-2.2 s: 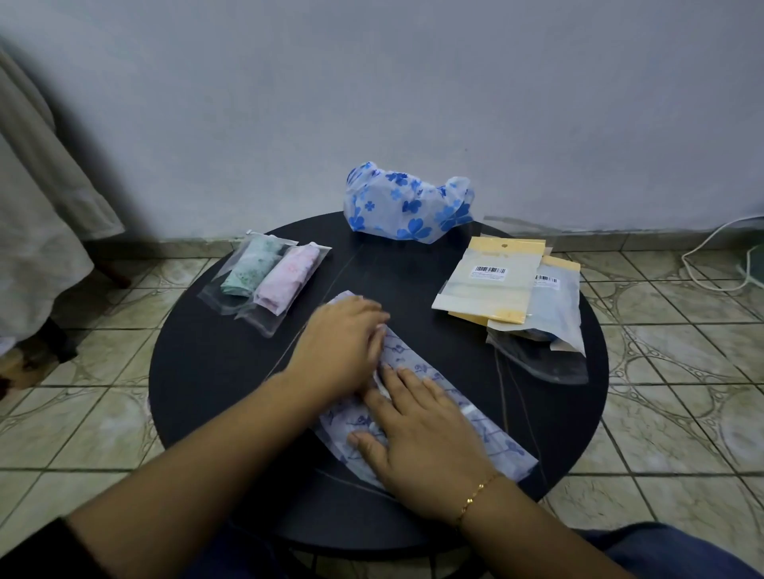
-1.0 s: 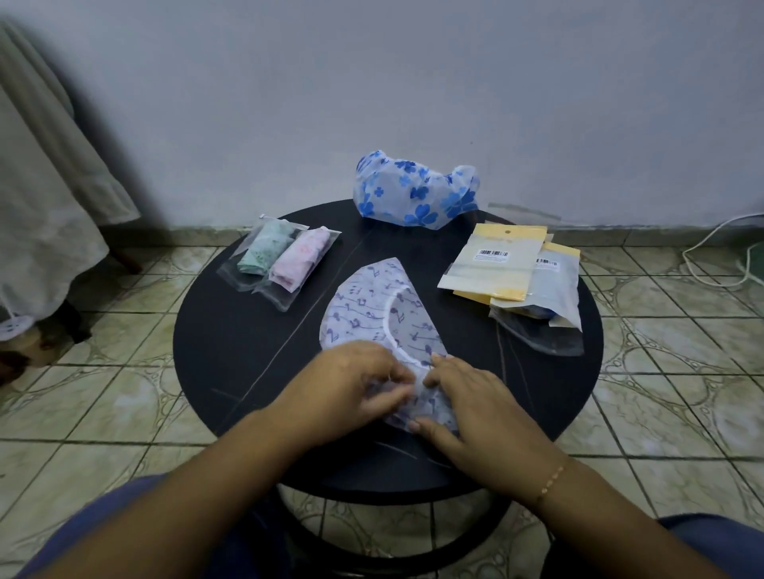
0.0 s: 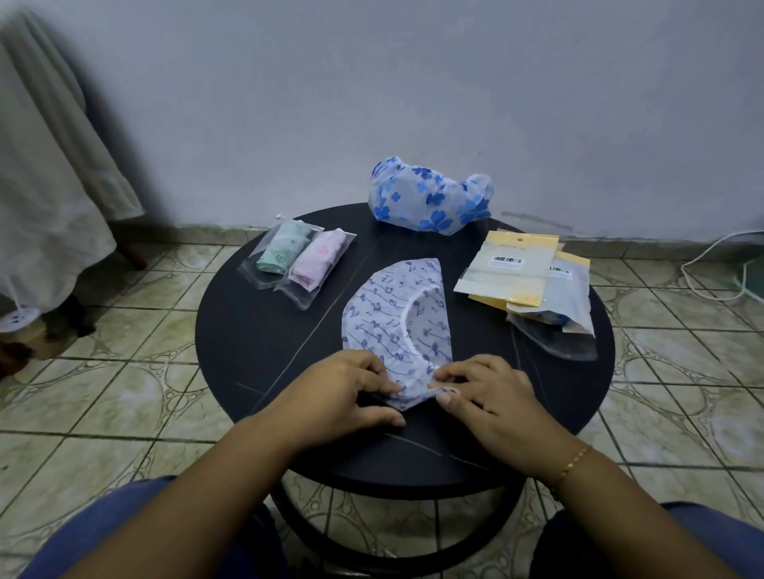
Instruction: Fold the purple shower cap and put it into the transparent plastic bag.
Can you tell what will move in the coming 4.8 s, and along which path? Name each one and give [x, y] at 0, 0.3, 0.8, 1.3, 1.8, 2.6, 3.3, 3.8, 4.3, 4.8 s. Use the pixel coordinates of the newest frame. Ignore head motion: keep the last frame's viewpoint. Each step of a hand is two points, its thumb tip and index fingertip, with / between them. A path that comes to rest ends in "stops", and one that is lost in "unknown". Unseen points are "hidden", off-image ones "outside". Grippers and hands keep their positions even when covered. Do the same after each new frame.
left hand: [404, 416]/[406, 385] [406, 400]/[406, 387] [404, 376]/[408, 380] [399, 369]/[402, 358] [406, 386]/[415, 373] [405, 395]/[404, 382] [391, 344]/[366, 376] [391, 346]/[387, 348] [442, 381]/[432, 350] [417, 397]/[399, 370]
right hand: [431, 383]/[417, 379] [434, 387]/[426, 378] [444, 364]/[443, 381] [443, 374]/[432, 357] [439, 405]/[425, 392] [444, 376]/[431, 358] [443, 359]/[443, 342] [441, 360]/[440, 344] [436, 397]/[412, 364] [450, 400]/[419, 350]

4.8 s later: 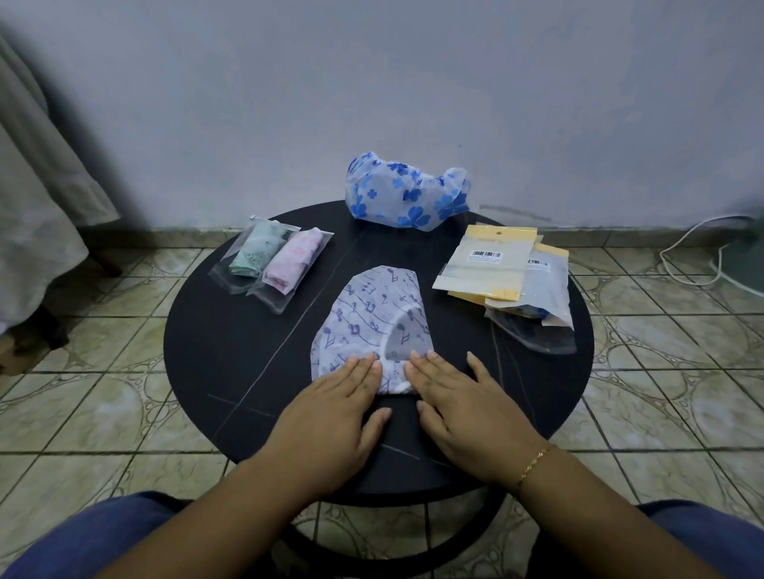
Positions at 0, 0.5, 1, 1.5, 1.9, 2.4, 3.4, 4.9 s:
purple patterned shower cap: [374, 330] [377, 337] [374, 335] [375, 337] [376, 336] [376, 335] [377, 347] [380, 337]
left hand: [394, 400]/[378, 372] [384, 395]/[391, 374] [352, 362]/[352, 363] [353, 351]/[336, 360] [356, 354]/[385, 325] [367, 371]/[358, 366] [355, 345]/[350, 343] [375, 321]/[368, 314]
right hand: [427, 402]/[397, 350] [416, 399]/[396, 382] [406, 356]/[407, 353] [409, 351]/[402, 337] [413, 373]/[387, 358] [406, 364]/[382, 348] [402, 338]/[413, 343] [400, 315]/[410, 333]

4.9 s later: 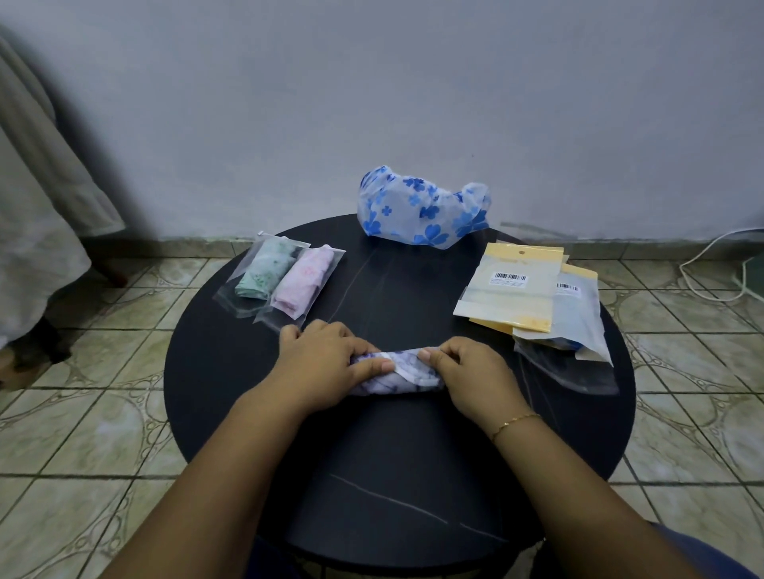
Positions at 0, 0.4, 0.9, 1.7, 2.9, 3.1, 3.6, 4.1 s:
purple patterned shower cap: [398, 371] [402, 368] [393, 367] [412, 348] [529, 312] [525, 314] [450, 296] [435, 304]
yellow-topped plastic bag: [511, 286] [511, 286] [511, 286] [511, 286] [495, 280] [473, 290] [405, 370] [389, 370]
left hand: [393, 355]/[384, 344] [387, 352]/[400, 322] [397, 370]/[391, 327] [411, 362]/[413, 393] [466, 293]/[461, 296] [433, 300]/[429, 303] [356, 367]/[358, 367] [366, 373]/[351, 351]
right hand: [419, 347]/[431, 367] [427, 332]/[440, 320] [409, 388]/[401, 334] [405, 401]/[424, 344] [520, 324]/[505, 323] [515, 325]/[502, 325] [441, 309]/[431, 315] [427, 314]/[413, 309]

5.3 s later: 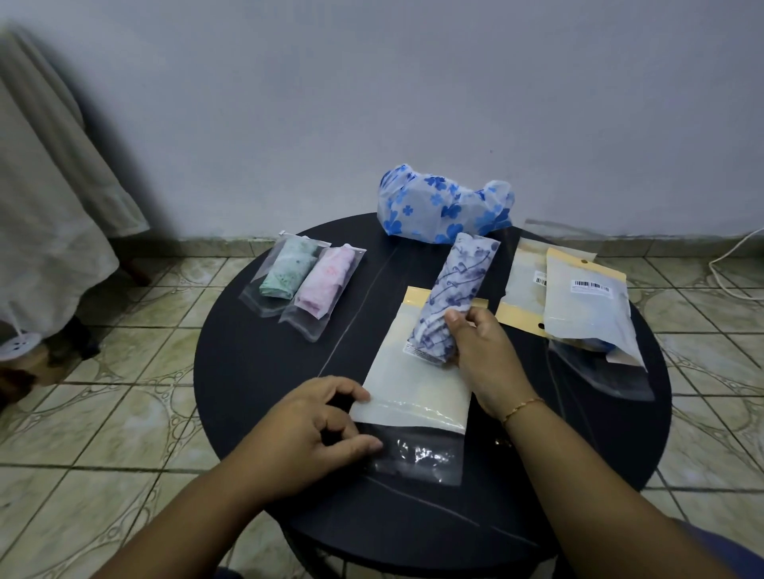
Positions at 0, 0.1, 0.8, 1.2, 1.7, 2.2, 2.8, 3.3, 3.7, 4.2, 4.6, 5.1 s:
purple patterned shower cap: [454, 296] [451, 295] [449, 285] [448, 282] [510, 417] [521, 442] [494, 417] hidden hidden hidden hidden hidden
yellow-topped plastic bag: [418, 380] [419, 378] [437, 379] [440, 372] [454, 342] [446, 345] [435, 339] [436, 335] [433, 343] [436, 355] [431, 344] [388, 309]
left hand: [385, 458]/[368, 456] [389, 465]/[379, 449] [416, 473]/[430, 434] [435, 475]/[442, 383] [474, 449]/[480, 400] [490, 458]/[472, 361] [478, 453]/[467, 380] [485, 459]/[472, 383] [478, 473]/[469, 399] [443, 433]/[444, 391] [405, 455]/[430, 382] [360, 367]/[366, 330]
right hand: [447, 306]/[439, 314] [445, 308]/[439, 316] [449, 305]/[447, 305] [445, 302]/[443, 303] [523, 411]/[503, 386] [528, 427]/[511, 415] [473, 437]/[472, 385] [483, 413]/[487, 394] [479, 398]/[485, 335] [507, 367]/[487, 344] [473, 406]/[446, 377] [412, 359]/[398, 345]

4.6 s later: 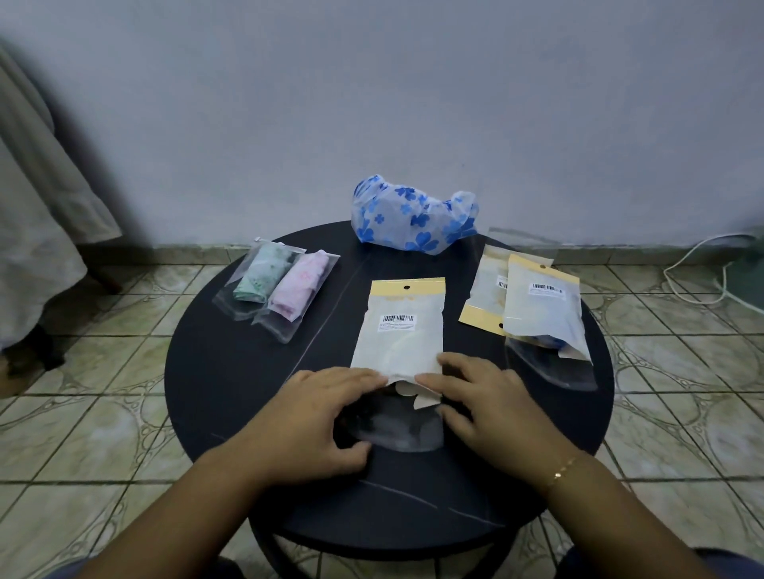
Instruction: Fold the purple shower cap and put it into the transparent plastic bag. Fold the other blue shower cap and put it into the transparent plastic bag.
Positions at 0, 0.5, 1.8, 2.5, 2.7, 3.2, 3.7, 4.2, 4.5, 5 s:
yellow-topped plastic bag: [400, 344] [360, 312] [344, 300] stops
yellow-topped plastic bag: [487, 289] [487, 289] [476, 290] [470, 326] [477, 322] [478, 300] stops
yellow-topped bag with blue contents: [546, 313] [546, 313] [571, 305] [566, 299] [562, 297] [538, 284] [535, 277] [540, 287] stops
blue floral shower cap: [413, 218] [413, 218] [413, 218] [413, 218] [413, 218] [413, 218] [416, 217] [452, 201] [463, 219] [395, 406]
left hand: [371, 445]/[395, 377] [329, 364]/[336, 330] [502, 320]/[451, 313] [505, 332]/[466, 315] [474, 329]/[501, 322] [470, 295]/[491, 306] [431, 237]/[429, 240] [443, 206]/[437, 199] [410, 224]/[409, 202] [265, 361]/[272, 418]
right hand: [435, 399]/[411, 372] [380, 356]/[367, 344] [523, 312]/[522, 317] [562, 284]/[559, 328] [559, 283]/[564, 326] [535, 267]/[535, 307] [520, 241]/[499, 274] [531, 230]/[485, 261] [467, 332]/[434, 328] [481, 360]/[442, 365]

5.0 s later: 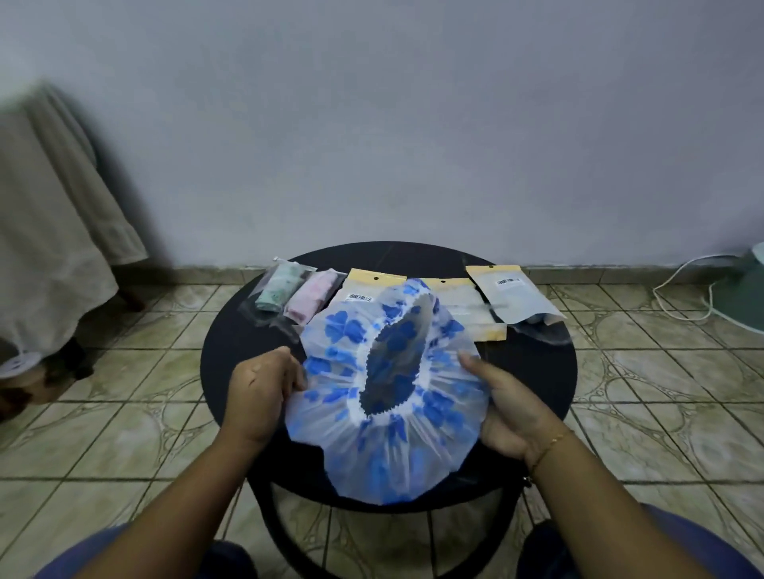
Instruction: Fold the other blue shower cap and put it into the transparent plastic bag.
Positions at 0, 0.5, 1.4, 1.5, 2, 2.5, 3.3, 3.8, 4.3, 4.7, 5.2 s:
yellow-topped plastic bag: [362, 295] [362, 295] [369, 273] [372, 269] [380, 260] [370, 266] stops
blue floral shower cap: [388, 388] [384, 405] [383, 381] [385, 374] [380, 372] [382, 380] [384, 398] [384, 402] [389, 406] [383, 402] [361, 429]
left hand: [287, 350]/[292, 392] [295, 370]/[282, 373] [369, 297]/[368, 296] [372, 292]/[372, 290] [365, 259]/[369, 240] [365, 393]/[367, 355] [389, 375]/[389, 332] [383, 382]/[369, 349] [388, 370]/[396, 340] [356, 366]/[341, 353] [354, 366]/[361, 366]
right hand: [457, 352]/[428, 358] [451, 399]/[466, 379] [376, 412]/[381, 357] [375, 406]/[380, 352] [371, 378]/[379, 331] [407, 398]/[406, 367] [407, 367]/[410, 324] [406, 370]/[409, 348] [391, 373]/[404, 338] [413, 363]/[440, 347] [381, 373]/[374, 338]

